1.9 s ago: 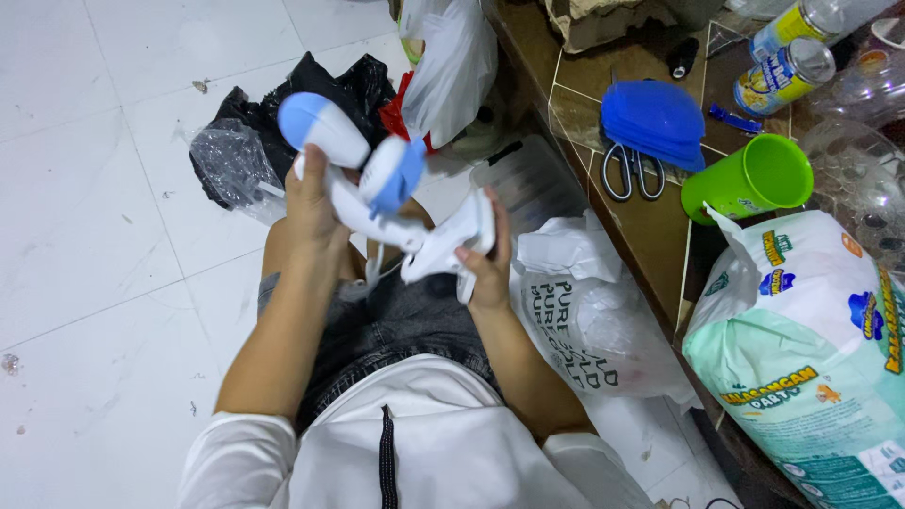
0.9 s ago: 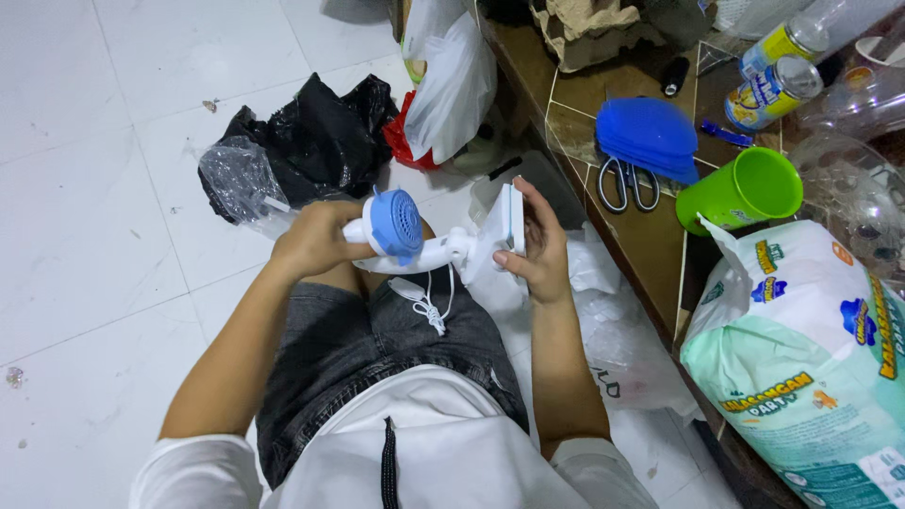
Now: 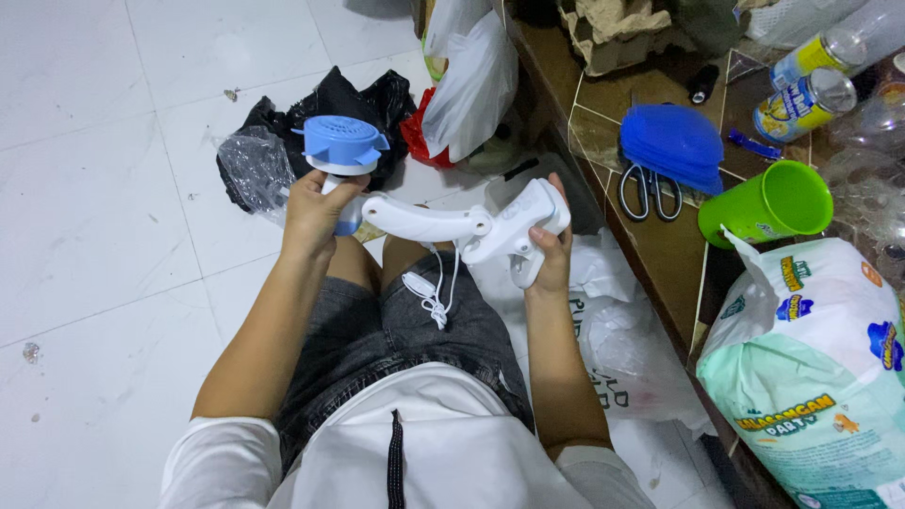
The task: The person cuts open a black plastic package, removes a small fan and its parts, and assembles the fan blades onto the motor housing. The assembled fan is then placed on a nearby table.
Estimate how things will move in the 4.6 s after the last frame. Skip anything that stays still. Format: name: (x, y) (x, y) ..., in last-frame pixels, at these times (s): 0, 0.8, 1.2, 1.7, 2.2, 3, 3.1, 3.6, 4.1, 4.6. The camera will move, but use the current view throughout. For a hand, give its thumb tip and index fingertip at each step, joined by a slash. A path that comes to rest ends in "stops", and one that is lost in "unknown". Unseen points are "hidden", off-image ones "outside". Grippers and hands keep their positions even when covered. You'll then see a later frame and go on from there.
white and blue clip fan body: (396, 205) (306, 194) (378, 222) (384, 225) (384, 221) (381, 210) (379, 217) (368, 228) (385, 231) (351, 265)
translucent blue fan blade: (673, 143) (673, 143) (673, 143) (666, 135) (664, 133) (673, 140) (666, 144) (674, 157) (675, 139) (470, 307)
left hand: (363, 186)/(359, 170) (284, 201)/(318, 189) (368, 221)/(389, 216) (368, 203)/(394, 218) (357, 179)/(391, 211) (372, 198)/(387, 202) (374, 222)/(385, 215) (376, 248)/(387, 219) (389, 245)/(401, 212) (347, 292)/(336, 235)
right hand: (534, 234)/(549, 177) (428, 216)/(426, 207) (673, 125)/(699, 111) (676, 121)/(727, 124) (624, 154)/(657, 106) (645, 139)/(671, 105) (652, 139)/(675, 113) (656, 133)/(677, 108) (635, 152)/(669, 94) (464, 264)/(440, 250)

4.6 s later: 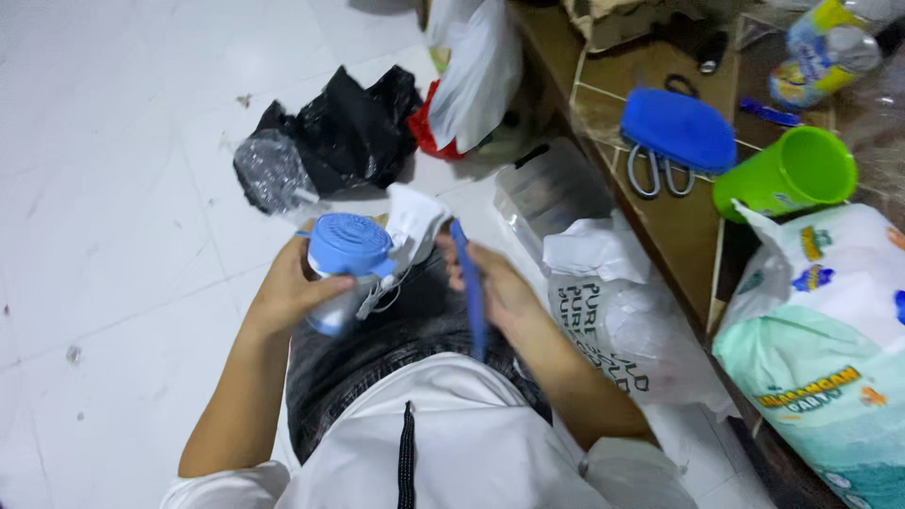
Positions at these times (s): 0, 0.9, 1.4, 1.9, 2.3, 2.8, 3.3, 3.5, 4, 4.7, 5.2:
white and blue clip fan body: (356, 257) (324, 292) (324, 292) (332, 301) (331, 302) (335, 258) (321, 265) (326, 274) (329, 280) (313, 296) (318, 305)
translucent blue fan blade: (472, 290) (407, 344) (407, 339) (415, 351) (416, 350) (372, 368) (301, 378) (331, 386) (330, 397) (271, 428) (283, 439)
translucent blue fan blade: (679, 129) (679, 129) (679, 129) (679, 129) (679, 129) (679, 129) (634, 129) (635, 136) (623, 95) (396, 355) (397, 357)
left hand: (353, 284)/(341, 229) (333, 343)/(283, 265) (340, 347)/(308, 271) (346, 356)/(319, 278) (347, 363)/(315, 286) (353, 313)/(277, 250) (342, 292)/(274, 254) (341, 300)/(275, 264) (340, 300)/(284, 261) (329, 345)/(273, 276) (327, 348)/(289, 284)
right hand: (467, 251)/(443, 239) (381, 330)/(381, 336) (376, 327)/(377, 336) (375, 338)/(374, 342) (373, 344)/(378, 348) (359, 308)/(347, 312) (629, 136)/(660, 91) (635, 132)/(656, 106) (646, 95)/(649, 87) (374, 336)/(371, 338) (369, 336)/(369, 345)

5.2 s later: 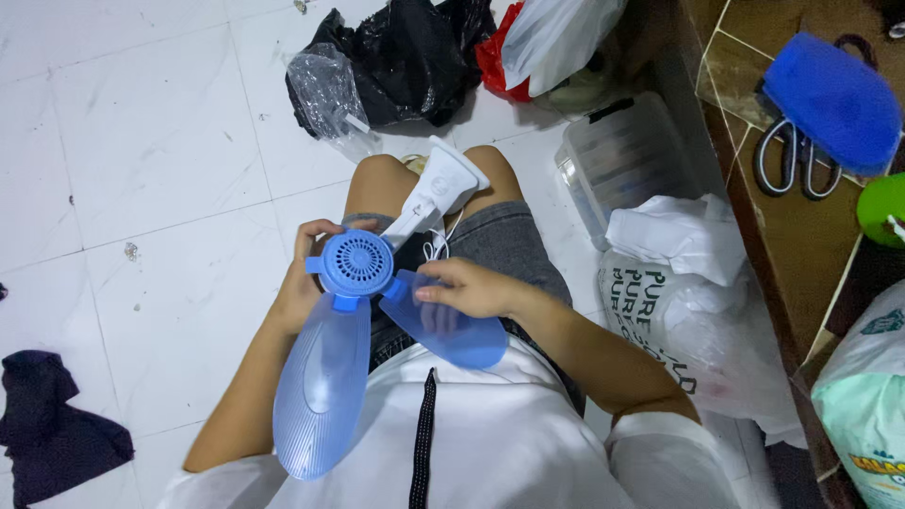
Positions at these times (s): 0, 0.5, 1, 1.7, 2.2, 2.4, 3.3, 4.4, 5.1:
white and blue clip fan body: (368, 252) (378, 247) (382, 240) (392, 205) (361, 198) (375, 203) (374, 207) (359, 241) (363, 238)
translucent blue fan blade: (322, 387) (339, 388) (354, 382) (262, 289) (225, 167) (244, 167) (236, 172) (204, 224) (201, 229)
translucent blue fan blade: (445, 321) (460, 320) (468, 307) (461, 314) (296, 315) (316, 307) (326, 318) (283, 375) (298, 374)
translucent blue fan blade: (833, 102) (833, 102) (833, 102) (833, 102) (833, 102) (780, 93) (807, 63) (429, 326) (439, 323)
left hand: (373, 298)/(340, 226) (385, 308)/(359, 229) (388, 293)/(358, 216) (391, 271)/(344, 194) (415, 220)/(367, 155) (423, 214)/(376, 148) (410, 212)/(363, 151) (345, 253)/(325, 205) (352, 273)/(332, 207)
right hand: (417, 292)/(417, 300) (423, 291)/(427, 300) (421, 278)/(420, 281) (424, 259)/(405, 257) (660, 98)/(676, 78) (774, 89)/(818, 51) (865, 15)/(877, 3) (415, 297)/(412, 299) (425, 292)/(422, 296)

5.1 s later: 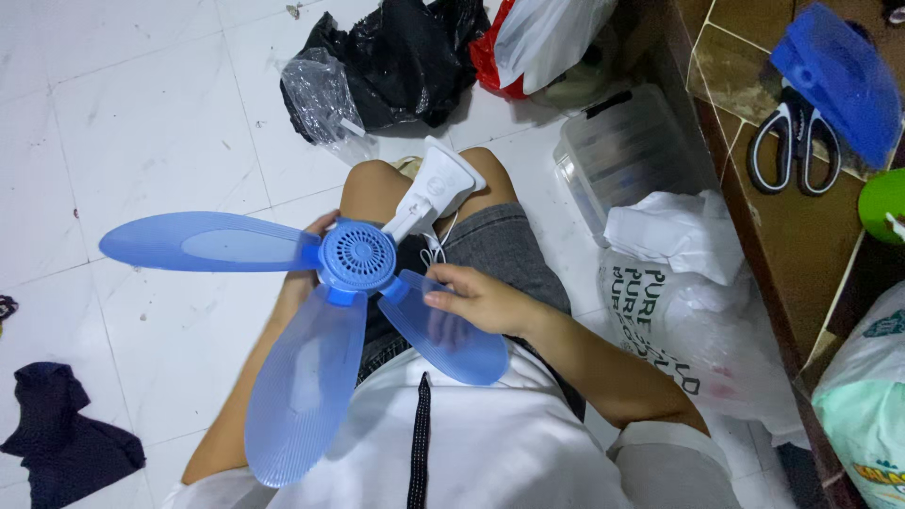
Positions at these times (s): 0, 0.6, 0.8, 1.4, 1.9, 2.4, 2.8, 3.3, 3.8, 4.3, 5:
white and blue clip fan body: (368, 246) (380, 275) (382, 276) (378, 270) (384, 265) (395, 272) (391, 271) (379, 285) (396, 287) (402, 276) (374, 253)
translucent blue fan blade: (206, 242) (221, 307) (220, 311) (204, 307) (208, 295) (237, 308) (235, 275) (244, 277) (256, 287) (260, 278) (226, 231)
translucent blue fan blade: (305, 386) (348, 420) (354, 421) (355, 419) (357, 413) (365, 418) (333, 413) (298, 420) (334, 430) (346, 419) (282, 383)
translucent blue fan blade: (445, 329) (471, 345) (475, 346) (469, 338) (474, 335) (492, 347) (475, 357) (449, 381) (477, 380) (480, 366) (442, 345)
left hand: (357, 281)/(336, 215) (386, 317)/(368, 254) (390, 319)/(370, 258) (390, 319)/(368, 253) (389, 322)/(372, 253) (394, 329)/(376, 240) (325, 329)/(363, 220) (364, 303)/(375, 248) (386, 311)/(394, 273) (396, 289)/(397, 255) (346, 265)/(367, 230)
right hand: (430, 299)/(427, 303) (437, 316)/(438, 326) (439, 319)/(443, 326) (423, 309)/(426, 313) (430, 312)/(432, 315) (462, 337)/(458, 338) (431, 320)/(427, 331) (411, 337)/(401, 344) (426, 339)/(425, 346) (427, 316)/(420, 319) (460, 359)/(431, 355)

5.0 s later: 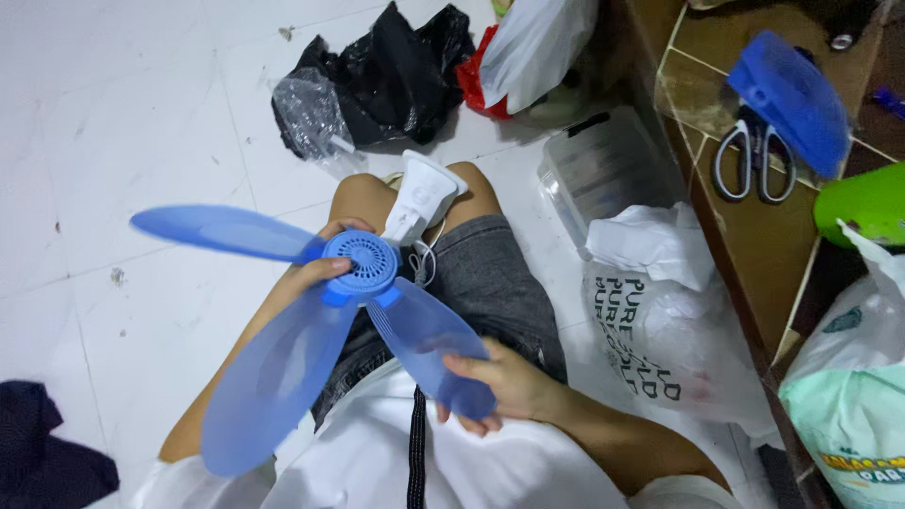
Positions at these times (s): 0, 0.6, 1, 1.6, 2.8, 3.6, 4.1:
white and blue clip fan body: (368, 254) (360, 270) (372, 261) (375, 213) (395, 221) (345, 247) (349, 253)
translucent blue fan blade: (223, 232) (195, 262) (225, 237) (293, 143) (397, 170) (385, 202) (391, 207)
translucent blue fan blade: (277, 382) (283, 420) (274, 392) (213, 216) (286, 145) (274, 179) (284, 176)
translucent blue fan blade: (434, 345) (432, 359) (437, 358) (378, 327) (276, 269) (197, 275) (198, 270)
translucent blue fan blade: (790, 102) (790, 102) (790, 102) (790, 102) (758, 52) (444, 368) (441, 318)
left hand: (341, 266)/(361, 234) (337, 300)/(349, 250) (340, 264)/(365, 235) (368, 270)/(305, 221) (396, 251)/(316, 182) (332, 272)/(272, 198) (332, 282)/(288, 204)
right hand: (452, 358)/(424, 356) (446, 374)/(420, 370) (457, 370)/(425, 365) (387, 377)/(349, 355) (746, 96)/(765, 63) (457, 390)/(422, 343) (423, 301)/(418, 299)

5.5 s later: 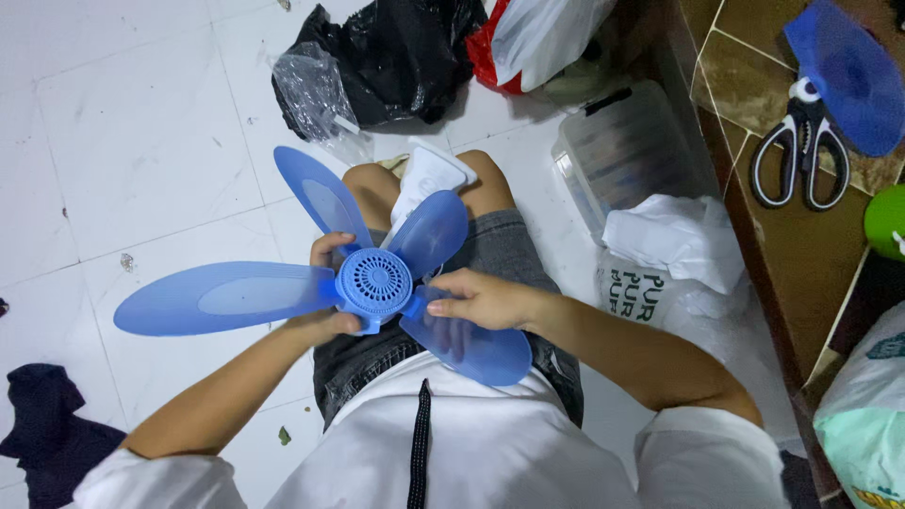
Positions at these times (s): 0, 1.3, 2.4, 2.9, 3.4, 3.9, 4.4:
white and blue clip fan body: (380, 274) (368, 258) (428, 269) (432, 251) (427, 227) (391, 239) (395, 249)
translucent blue fan blade: (430, 233) (435, 254) (477, 247) (478, 231) (445, 187) (383, 168) (386, 176)
translucent blue fan blade: (321, 195) (367, 166) (396, 174) (388, 165) (335, 139) (258, 178) (264, 191)
translucent blue fan blade: (222, 297) (227, 200) (290, 229) (301, 199) (292, 223) (463, 244) (466, 252)
translucent blue fan blade: (467, 338) (408, 368) (503, 359) (514, 340) (509, 286) (279, 345) (286, 358)
translucent blue fan blade: (848, 76) (848, 76) (848, 76) (791, 55) (784, 79) (465, 354) (461, 353)
left hand: (357, 330)/(347, 236) (361, 266)/(345, 237) (413, 313)/(397, 199) (427, 300)/(395, 175) (432, 278)/(392, 175) (413, 279)/(354, 220) (411, 285)/(355, 237)
right hand: (431, 310)/(428, 321) (388, 312)/(382, 324) (517, 255)/(524, 245) (785, 72)/(866, 40) (802, 94)/(835, 77) (448, 326)/(441, 317) (444, 325)/(436, 319)

